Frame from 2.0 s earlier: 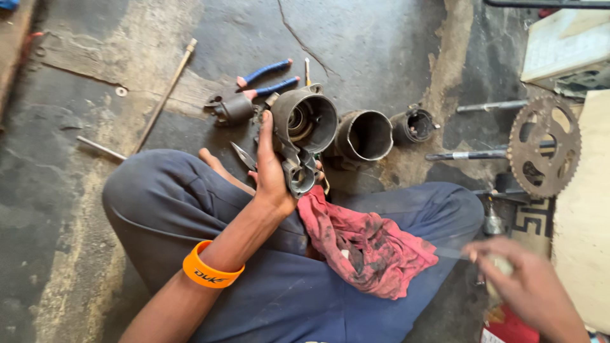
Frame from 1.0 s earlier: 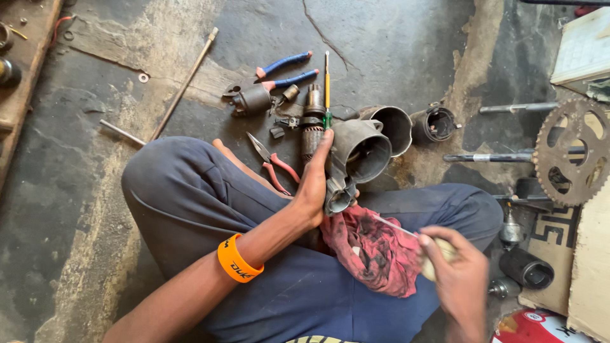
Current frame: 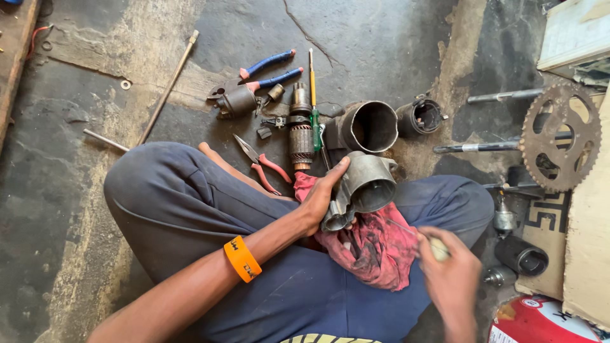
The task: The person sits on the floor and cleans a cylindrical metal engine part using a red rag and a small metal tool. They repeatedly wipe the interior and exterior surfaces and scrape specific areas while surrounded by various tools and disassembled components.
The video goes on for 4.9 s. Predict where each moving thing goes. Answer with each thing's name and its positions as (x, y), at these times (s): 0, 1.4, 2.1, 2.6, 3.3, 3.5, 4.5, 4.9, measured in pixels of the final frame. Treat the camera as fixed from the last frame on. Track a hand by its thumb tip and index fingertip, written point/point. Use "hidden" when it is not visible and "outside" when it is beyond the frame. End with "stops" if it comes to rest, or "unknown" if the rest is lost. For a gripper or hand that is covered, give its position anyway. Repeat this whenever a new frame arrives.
grey metal starter motor housing: (361, 186) (347, 158) (332, 148) (330, 144) (340, 155) (356, 154) (388, 130) (388, 130)
red rag: (372, 244) (372, 244) (372, 244) (372, 244) (372, 244) (372, 244) (379, 204) (353, 212)
screwdriver with cream handle: (433, 245) (386, 247) (351, 251) (338, 244) (353, 240) (361, 242) (427, 210) (457, 266)
left hand: (344, 160)/(362, 186) (309, 142)/(351, 151) (286, 135)/(340, 148) (283, 143)/(316, 131) (301, 147)/(330, 148) (324, 145)/(346, 160) (379, 167)/(387, 176) (344, 213)/(348, 192)
right hand: (422, 238)/(422, 233) (369, 233)/(369, 229) (342, 238)/(335, 232) (348, 223)/(332, 222) (349, 226)/(341, 223) (361, 226)/(350, 223) (417, 200)/(412, 198) (458, 260)/(449, 250)

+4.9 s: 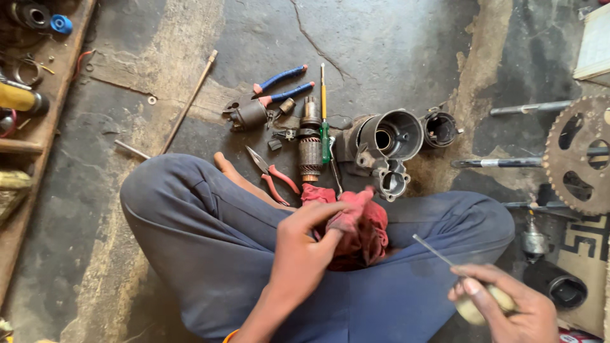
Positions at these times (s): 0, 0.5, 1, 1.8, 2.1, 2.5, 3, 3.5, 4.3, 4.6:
grey metal starter motor housing: (389, 146) (389, 146) (389, 146) (389, 146) (389, 146) (389, 146) (389, 146) (389, 146) (384, 158) (366, 174)
red rag: (355, 224) (341, 232) (368, 234) (358, 216) (355, 216) (359, 213) (360, 208) (389, 211) (392, 241) (378, 238)
screwdriver with cream handle: (471, 291) (391, 242) (432, 255) (414, 274) (398, 280) (395, 285) (412, 256) (496, 202) (450, 260) (422, 255)
left hand: (339, 226)/(344, 205) (332, 231)/(343, 233) (369, 266)/(357, 253) (371, 272)/(365, 262) (375, 255)/(371, 232) (397, 246)/(395, 234) (403, 227)/(386, 227) (384, 116)/(360, 132) (364, 161)/(355, 137) (361, 197)/(333, 152)
right hand: (473, 284)/(464, 272) (373, 241)/(378, 232) (399, 256)/(419, 252) (408, 256)/(403, 248) (402, 265)/(393, 257) (410, 264)/(402, 251) (393, 247)/(398, 228) (464, 186)/(467, 170) (422, 245)/(421, 229) (409, 240)/(404, 223)

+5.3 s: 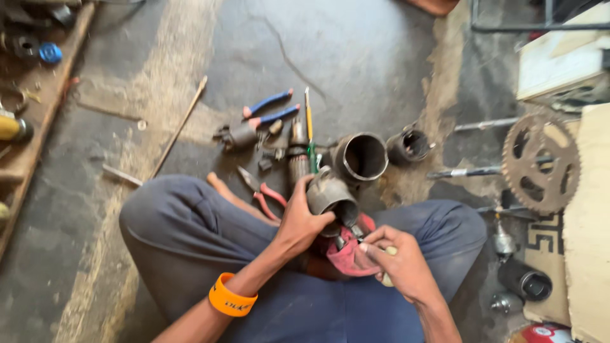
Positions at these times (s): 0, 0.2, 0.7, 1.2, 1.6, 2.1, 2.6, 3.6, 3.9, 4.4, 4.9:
grey metal starter motor housing: (332, 199) (321, 205) (346, 175) (342, 171) (342, 173) (345, 175) (343, 171) (331, 176) (327, 172) (329, 173) (331, 177)
red rag: (351, 253) (343, 252) (355, 229) (348, 226) (348, 227) (349, 229) (346, 227) (340, 229) (345, 225) stops
screwdriver with cream handle: (384, 257) (376, 251) (391, 236) (380, 236) (383, 230) (384, 236) (376, 241) (364, 241) (362, 246) (367, 240) (365, 238)
left hand: (331, 213)/(316, 173) (330, 216)/(304, 184) (345, 193)/(329, 145) (342, 186)/(324, 144) (345, 187)/(323, 148) (348, 191)/(334, 151) (353, 181)/(330, 150) (325, 156)/(320, 148) (313, 149)/(314, 144) (315, 148)/(321, 146) (327, 157)/(321, 154)
right hand: (366, 248)/(366, 248) (357, 240)/(354, 236) (379, 212)/(377, 211) (373, 216)/(370, 209) (373, 216)/(376, 205) (372, 221)/(375, 211) (365, 223)/(365, 218) (354, 233)/(353, 233) (351, 234)/(350, 232) (356, 228)/(357, 227) (358, 228)/(356, 227)

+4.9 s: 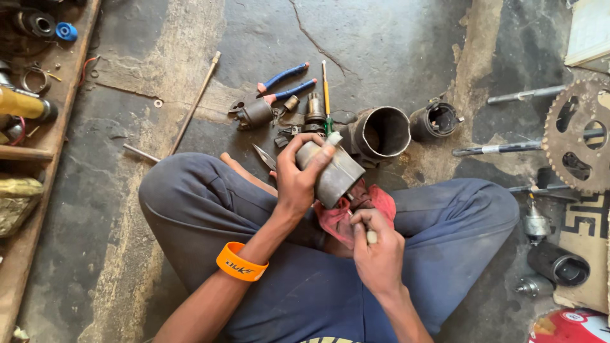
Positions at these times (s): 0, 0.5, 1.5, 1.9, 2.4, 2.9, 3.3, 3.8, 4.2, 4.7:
grey metal starter motor housing: (332, 171) (320, 175) (324, 169) (328, 171) (336, 182) (335, 180) (338, 183) stops
red rag: (345, 216) (377, 236) (398, 227) (356, 221) (357, 232) (357, 232) (362, 228) (365, 221) (366, 216) (368, 215)
screwdriver with cream handle: (368, 233) (392, 277) (461, 272) (403, 251) (398, 243) (443, 272) (427, 254) (382, 261) (384, 254) (383, 253)
left hand: (329, 151)/(324, 147) (292, 132)/(325, 139) (291, 130)/(321, 132) (300, 142)/(321, 142) (311, 147)/(328, 152) (308, 146)/(325, 150) (312, 148)/(332, 151) (315, 158)/(328, 160) (312, 158)/(327, 163) (312, 152)/(326, 160)
right hand: (361, 223)/(359, 222) (398, 247)/(405, 239) (426, 249)/(440, 241) (391, 252)/(386, 226) (383, 253)/(381, 237) (418, 278)/(413, 261) (402, 251)/(400, 237) (368, 243)/(362, 240) (363, 246)/(361, 245) (363, 234)/(357, 236)

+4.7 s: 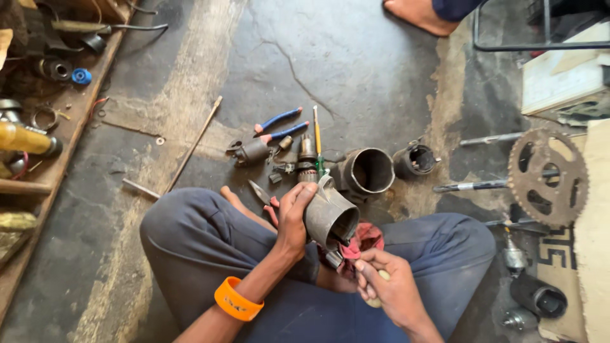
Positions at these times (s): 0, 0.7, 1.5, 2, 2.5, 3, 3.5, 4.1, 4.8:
grey metal starter motor housing: (330, 217) (331, 211) (332, 217) (332, 209) (336, 213) (325, 206) (329, 204) (332, 209) (314, 197)
red rag: (360, 244) (356, 241) (359, 241) (355, 252) (354, 255) (355, 249) (351, 248) (357, 246) (369, 291)
screwdriver with cream handle: (376, 279) (364, 265) (363, 283) (389, 287) (375, 286) (361, 292) (367, 284) (388, 274) (422, 305)
left hand: (309, 187)/(321, 194) (331, 193)/(315, 193) (330, 190)/(325, 194) (310, 183)/(324, 184) (320, 193)/(329, 187) (300, 183)/(318, 176) (303, 182)/(314, 176) (315, 192)/(319, 180) (280, 169)/(307, 162)
right hand: (357, 262)/(351, 265) (352, 253)/(351, 249) (353, 261)/(352, 258) (380, 285)/(376, 275) (359, 274)/(355, 263) (351, 272)/(345, 266) (358, 255)/(356, 252) (375, 265)/(371, 262) (408, 303)/(408, 293)

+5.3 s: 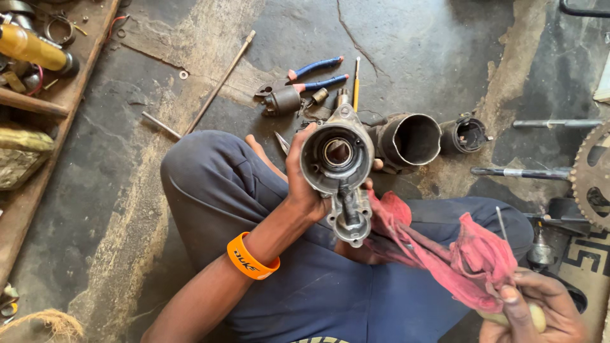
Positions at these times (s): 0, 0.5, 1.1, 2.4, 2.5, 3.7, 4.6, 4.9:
grey metal starter motor housing: (338, 167) (351, 166) (356, 167) (364, 185) (362, 184) (358, 193) (366, 195) (368, 202)
red rag: (457, 257) (456, 259) (367, 221) (375, 223) (384, 221) (387, 223) (377, 225) (386, 221)
screwdriver with cream handle: (515, 303) (527, 307) (399, 230) (392, 251) (372, 252) (365, 247) (384, 261) (377, 244)
left hand: (309, 122)/(362, 133) (315, 125)/(341, 127) (328, 135)/(345, 135) (371, 165)/(354, 154) (370, 163)/(352, 155) (368, 175)/(351, 158) (371, 181)/(363, 158) (380, 188)/(365, 163)
right hand: (510, 288)/(515, 290) (502, 286)/(516, 278) (381, 229)/(379, 211) (372, 241)/(365, 237) (363, 247)/(362, 240) (352, 236)/(351, 234) (367, 231)/(367, 240) (358, 236)/(362, 247)

